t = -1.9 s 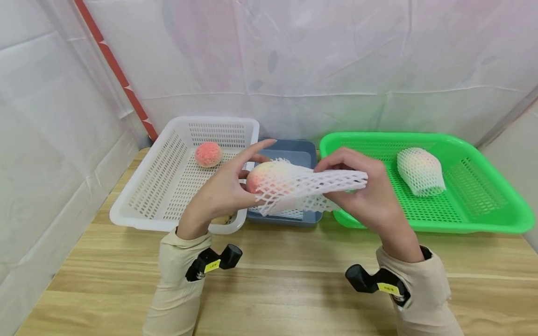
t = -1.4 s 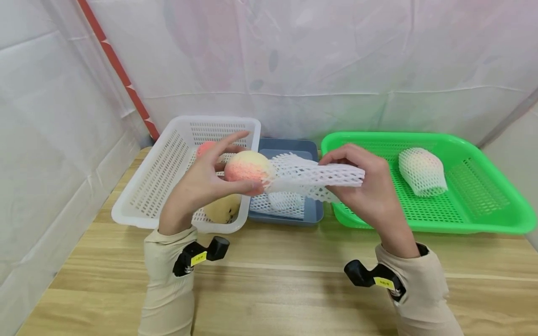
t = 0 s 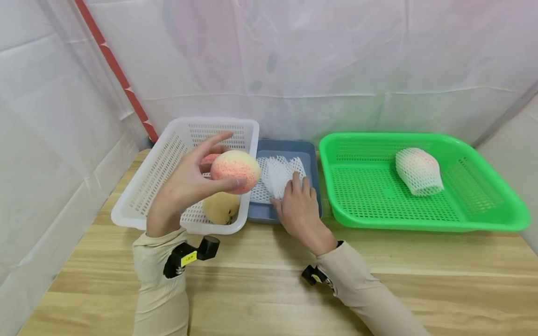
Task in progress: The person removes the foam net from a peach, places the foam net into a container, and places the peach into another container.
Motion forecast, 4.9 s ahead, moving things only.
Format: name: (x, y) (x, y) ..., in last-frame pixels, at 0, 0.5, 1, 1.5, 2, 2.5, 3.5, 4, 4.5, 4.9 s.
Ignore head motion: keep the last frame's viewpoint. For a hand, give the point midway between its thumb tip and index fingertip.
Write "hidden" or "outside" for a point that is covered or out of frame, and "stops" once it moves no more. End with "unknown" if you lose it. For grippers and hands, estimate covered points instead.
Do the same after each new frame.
pink and yellow peach: (235, 172) (228, 170) (222, 168) (218, 168) (215, 167) (211, 171) (170, 196) (176, 207) (184, 208) (184, 208)
white foam net: (284, 175) (283, 175) (301, 181) (302, 189) stops
left hand: (243, 156) (235, 154) (229, 153) (225, 152) (222, 152) (220, 155) (184, 187) (190, 204) (187, 192) (189, 188)
right hand: (291, 193) (291, 200) (277, 201) (254, 190) (259, 190) stops

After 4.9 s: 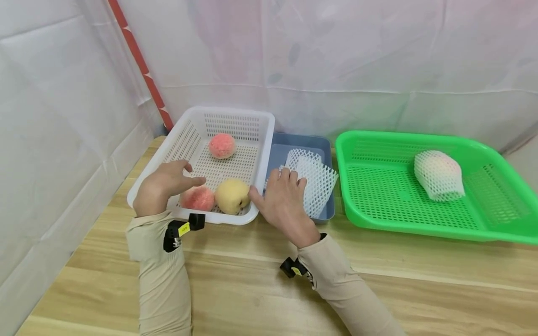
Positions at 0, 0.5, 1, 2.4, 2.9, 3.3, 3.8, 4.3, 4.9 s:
pale yellow peach with pink blush: (438, 172) (438, 172) (438, 172) (438, 172) (442, 170) (435, 170) (428, 170) (425, 168) (421, 166)
white foam net: (439, 175) (439, 175) (439, 175) (439, 175) (443, 174) (438, 174) (433, 175) (428, 174) (422, 172)
left hand: (202, 178) (214, 176) (284, 162) (362, 191) (352, 195) (353, 196) (353, 197) (353, 197) (357, 200)
right hand: (270, 188) (269, 187) (281, 194) unknown

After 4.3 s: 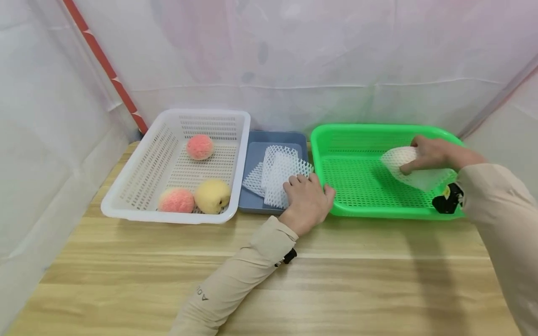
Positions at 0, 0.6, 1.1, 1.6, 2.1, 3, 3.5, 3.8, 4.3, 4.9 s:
pale yellow peach with pink blush: (391, 157) (386, 155) (323, 227) (288, 252) (292, 247) (299, 230) (301, 198) (301, 202) stops
white foam net: (394, 162) (387, 161) (320, 227) (287, 252) (296, 248) (297, 230) (301, 198) stops
left hand: (328, 189) (332, 192) (295, 229) (273, 246) (263, 245) (275, 239) (278, 190) (280, 192) (283, 190) (286, 193)

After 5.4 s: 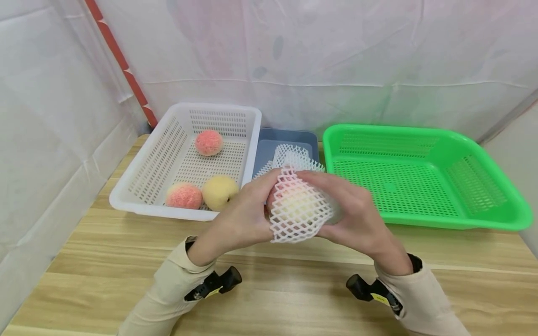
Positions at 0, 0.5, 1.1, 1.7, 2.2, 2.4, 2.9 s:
pale yellow peach with pink blush: (297, 205) (289, 203) (281, 197) (273, 197) (262, 175) (258, 171) (250, 166)
white foam net: (301, 205) (296, 204) (302, 206) (300, 205) (307, 190) (315, 184) (316, 180)
left hand: (305, 206) (304, 202) (299, 200) (291, 199) (285, 173) (279, 164) (262, 152)
right hand: (310, 204) (308, 200) (319, 196) (316, 200) (332, 189) (342, 182) (343, 177)

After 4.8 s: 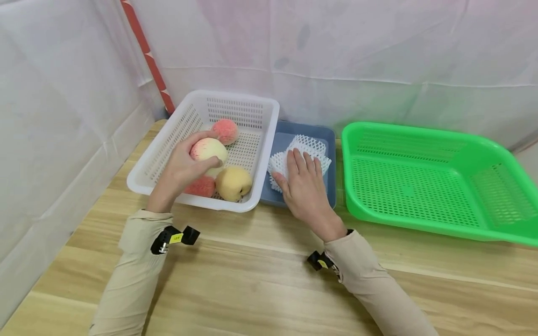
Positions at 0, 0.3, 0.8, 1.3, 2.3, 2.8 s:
pale yellow peach with pink blush: hidden (202, 154) (199, 154) (199, 155) (183, 158) (198, 154)
white foam net: hidden (301, 165) (300, 164) (294, 179) (304, 183) (304, 183)

